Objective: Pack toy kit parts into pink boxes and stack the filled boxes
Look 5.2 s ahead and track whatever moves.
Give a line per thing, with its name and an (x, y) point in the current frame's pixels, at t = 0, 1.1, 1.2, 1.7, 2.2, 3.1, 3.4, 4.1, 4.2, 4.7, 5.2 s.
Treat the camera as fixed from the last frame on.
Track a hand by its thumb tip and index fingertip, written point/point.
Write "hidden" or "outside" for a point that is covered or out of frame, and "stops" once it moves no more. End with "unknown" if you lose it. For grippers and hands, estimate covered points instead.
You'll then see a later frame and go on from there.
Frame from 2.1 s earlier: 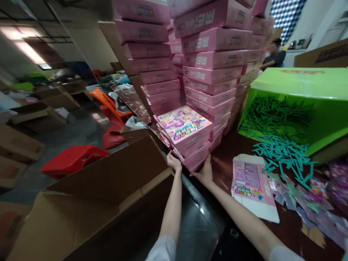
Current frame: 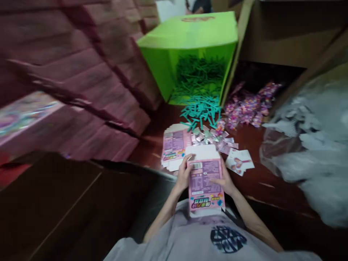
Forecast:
pink toy kit box: (206, 181) (215, 185) (218, 185) stops
bag of colorful beads: hidden hidden hidden hidden hidden hidden hidden (220, 135) (211, 142) (213, 150) (218, 163)
white plastic pegboard: hidden hidden hidden hidden hidden hidden (265, 130) (250, 141) (235, 149) (228, 162) (228, 168)
small foil sachet: hidden hidden hidden hidden (204, 145) (203, 138) hidden hidden hidden hidden hidden
teal plastic stick: hidden hidden hidden hidden hidden hidden (189, 124) (212, 160) (213, 159) hidden hidden
left hand: (193, 163)/(193, 158) (202, 162)/(206, 164) (203, 168)/(208, 162) (250, 228)/(236, 211) (207, 149)/(207, 148) (206, 138)/(206, 137) (191, 126)/(191, 129) (216, 155)/(214, 144) (214, 150)/(209, 139) (204, 151)/(203, 146) (216, 159)/(217, 160)
right hand: (211, 175)/(214, 160) (229, 159)/(230, 164) (236, 158)/(242, 156) (238, 159)/(250, 158) (251, 158)/(251, 158) (268, 124)/(265, 127) (248, 126)/(247, 122) (237, 131)/(236, 136) (230, 132)/(229, 139) (228, 154)/(229, 153) (229, 162)/(230, 164)

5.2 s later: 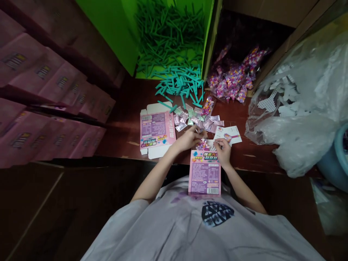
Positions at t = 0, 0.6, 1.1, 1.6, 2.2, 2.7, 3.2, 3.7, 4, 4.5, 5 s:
pink toy kit box: (205, 172) (205, 174) (205, 175) (204, 181) (71, 162) hidden hidden hidden hidden hidden hidden
pink toy kit box: (157, 130) (157, 130) (157, 130) (157, 130) (157, 130) (157, 130) (159, 133) (162, 135) (175, 147) (196, 167) (200, 169)
left hand: (201, 140)/(202, 141) (193, 149)/(195, 139) (196, 149)/(197, 139) (199, 160)/(203, 161) unknown
right hand: (214, 142)/(215, 144) (221, 150)/(212, 149) (216, 150)/(214, 150) (215, 158)/(218, 161) (182, 147)/(182, 141) (174, 150)/(174, 143) (168, 139)/(174, 132) (170, 150)/(173, 147) (189, 149)/(190, 144) (206, 140)/(205, 145) (208, 142)/(207, 141)

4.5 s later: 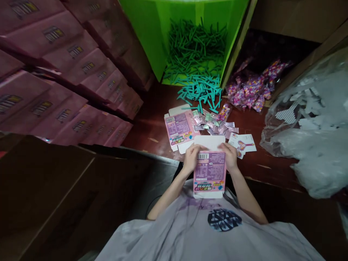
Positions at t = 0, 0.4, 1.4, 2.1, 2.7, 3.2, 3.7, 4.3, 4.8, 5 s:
pink toy kit box: (209, 168) (213, 170) hidden (218, 173) stops
bag of colorful beads: hidden hidden hidden hidden hidden hidden hidden (213, 129) (211, 139) (216, 145)
white plastic pegboard: (287, 115) (287, 115) (287, 115) (287, 115) (291, 113) (281, 101) (248, 101) (243, 133) (242, 150) (239, 151)
right hand: (222, 143)/(219, 148) (223, 145)/(222, 145) (243, 143)/(253, 142) (254, 141)/(257, 144) (264, 120)/(265, 114) (273, 104)/(275, 100) (248, 105)/(245, 103) (238, 117)/(229, 124) (233, 149)/(232, 147) (233, 149)/(233, 150)

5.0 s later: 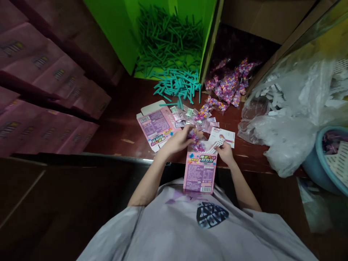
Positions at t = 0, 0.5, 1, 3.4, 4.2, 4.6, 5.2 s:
pink toy kit box: (200, 170) (200, 173) (200, 169) outside stops
pink toy kit box: (158, 125) (158, 125) (158, 125) (158, 125) (158, 135) (161, 144) (191, 165)
left hand: (194, 140)/(197, 130) (202, 149)/(202, 150) (189, 149)/(192, 145) (107, 131)/(97, 124) (158, 144)/(155, 142) (146, 145)/(152, 143) (177, 142)/(180, 138)
right hand: (213, 144)/(214, 144) (211, 149)/(209, 154) (218, 148)/(215, 141) (207, 133)/(209, 127) (174, 137)/(176, 137) (174, 147)/(176, 151) (199, 140)/(198, 139)

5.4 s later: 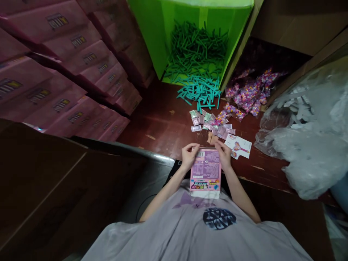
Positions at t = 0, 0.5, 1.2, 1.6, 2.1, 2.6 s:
pink toy kit box: (206, 171) (207, 171) (206, 168) (214, 173) stops
left hand: (200, 145)/(200, 145) (198, 147)/(201, 153) (228, 193)/(223, 193) (205, 134)/(207, 132) (198, 133)/(199, 127) (198, 134)/(201, 130)
right hand: (215, 144)/(213, 143) (215, 146)/(214, 154) (236, 147)/(244, 141) (236, 147)/(244, 143) (246, 141)/(246, 140) (241, 138)/(240, 136)

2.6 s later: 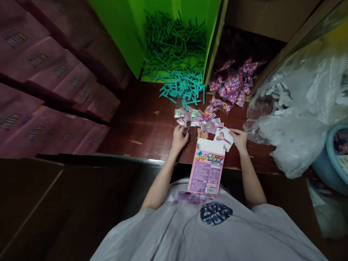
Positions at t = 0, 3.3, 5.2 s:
left hand: (187, 132)/(188, 128) (170, 136)/(153, 114) (181, 104)/(179, 100)
right hand: (229, 130)/(228, 129) (236, 132)/(240, 131) (265, 99)/(264, 105)

